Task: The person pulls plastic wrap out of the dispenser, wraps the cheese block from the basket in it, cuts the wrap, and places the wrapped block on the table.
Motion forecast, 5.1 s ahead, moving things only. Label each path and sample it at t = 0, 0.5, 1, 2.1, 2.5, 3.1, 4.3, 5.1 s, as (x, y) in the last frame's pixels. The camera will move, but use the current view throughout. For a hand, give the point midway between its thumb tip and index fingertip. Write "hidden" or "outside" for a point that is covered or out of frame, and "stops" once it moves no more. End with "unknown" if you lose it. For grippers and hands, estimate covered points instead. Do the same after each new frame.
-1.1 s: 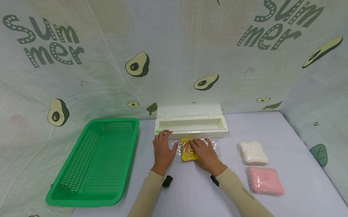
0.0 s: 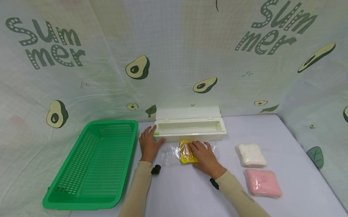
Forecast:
small green cutter slider: (157, 133) (157, 133) (157, 133) (162, 132) (163, 133) (163, 132) (188, 132) (203, 131)
right hand: (192, 155) (171, 147) (158, 134) (164, 133) (164, 134) (163, 133) (191, 133) (206, 133)

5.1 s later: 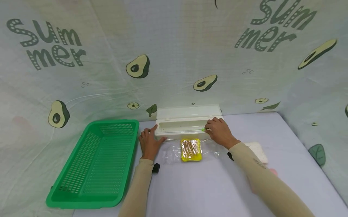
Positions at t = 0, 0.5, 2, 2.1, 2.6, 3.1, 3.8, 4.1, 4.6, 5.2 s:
yellow cheese block: (191, 149) (191, 149) (191, 149) (191, 149) (191, 149) (191, 150) (191, 154) (191, 154) (190, 158) (194, 162)
clear plastic wrap sheet: (191, 149) (191, 149) (191, 149) (191, 149) (191, 149) (189, 150) (189, 155) (188, 156) (190, 158) (196, 170)
small green cutter slider: (204, 130) (209, 130) (224, 129) stops
left hand: (161, 132) (161, 132) (161, 133) (161, 132) (170, 143) (169, 148) (166, 153) (175, 150) (189, 160) (193, 162)
right hand: (207, 132) (213, 132) (229, 130) (226, 130) (210, 136) (211, 139) (215, 150) (204, 148) (195, 158) (208, 170)

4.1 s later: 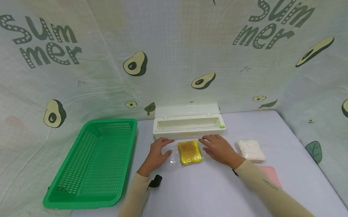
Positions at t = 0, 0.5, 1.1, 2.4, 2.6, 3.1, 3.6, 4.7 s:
yellow cheese block: (190, 153) (189, 156) (192, 160) (192, 159) (192, 159) (191, 158) (190, 159) (191, 164)
clear plastic wrap sheet: (187, 154) (189, 156) (195, 168) (191, 156) (191, 156) (190, 155) (189, 156) (190, 158)
left hand: (174, 148) (188, 158) (192, 160) (188, 170) (188, 168) (185, 163) (184, 161) (190, 171)
right hand: (203, 146) (193, 156) (207, 168) (203, 161) (202, 161) (202, 159) (194, 165) (196, 169)

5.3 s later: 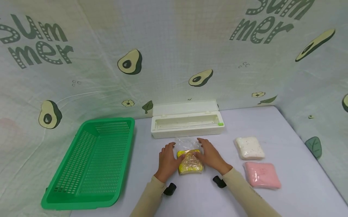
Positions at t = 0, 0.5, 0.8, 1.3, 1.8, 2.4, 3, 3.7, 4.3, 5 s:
yellow cheese block: (190, 162) (190, 163) (191, 164) (190, 165) (191, 165) (191, 165) (192, 165) (199, 164) (198, 165) (208, 156)
clear plastic wrap sheet: (189, 157) (189, 157) (190, 161) (190, 164) (191, 165) (191, 165) (192, 165) (199, 164) (198, 165) (208, 156)
left hand: (181, 151) (180, 150) (185, 155) (188, 168) (189, 172) (187, 174) (188, 173) (191, 168) (189, 165) (203, 159)
right hand: (197, 148) (197, 148) (198, 152) (198, 166) (198, 166) (202, 169) (201, 169) (202, 154) (199, 164) (215, 158)

